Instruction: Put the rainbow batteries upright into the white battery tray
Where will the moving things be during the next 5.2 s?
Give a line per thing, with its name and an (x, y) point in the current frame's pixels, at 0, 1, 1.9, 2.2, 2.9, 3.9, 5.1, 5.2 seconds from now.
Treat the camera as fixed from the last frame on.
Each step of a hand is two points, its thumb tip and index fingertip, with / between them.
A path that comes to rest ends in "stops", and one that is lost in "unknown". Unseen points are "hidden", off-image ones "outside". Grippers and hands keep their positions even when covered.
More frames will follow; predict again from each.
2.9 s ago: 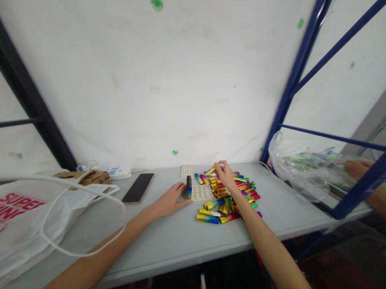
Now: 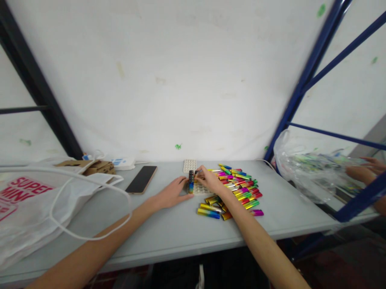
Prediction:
blue and gold battery: hidden (203, 173) (211, 165) (209, 172) (202, 172) (196, 177) stops
right hand: (195, 179)/(197, 175) (204, 175)/(204, 174) (212, 158)/(208, 165) (208, 164)/(211, 175) (201, 169)/(202, 173) (198, 176)/(197, 174) (211, 167)/(209, 168) (214, 168)/(213, 168)

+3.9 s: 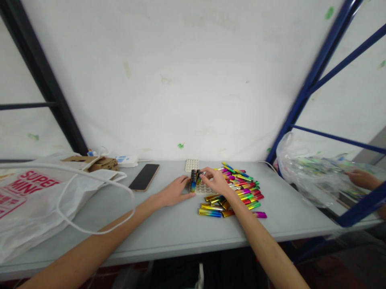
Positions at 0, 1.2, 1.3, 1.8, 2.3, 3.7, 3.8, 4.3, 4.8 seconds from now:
magenta and gold battery: hidden (212, 173) (212, 173) (211, 172) (215, 162) (214, 171) (213, 170) (207, 173) (200, 179)
right hand: (200, 176)/(199, 173) (213, 167)/(211, 168) (216, 168)/(215, 168) (210, 174)/(213, 173) (212, 163)/(215, 160) (208, 169)/(213, 177) (206, 168)/(212, 175) (205, 168)/(208, 175) (199, 178)/(200, 173)

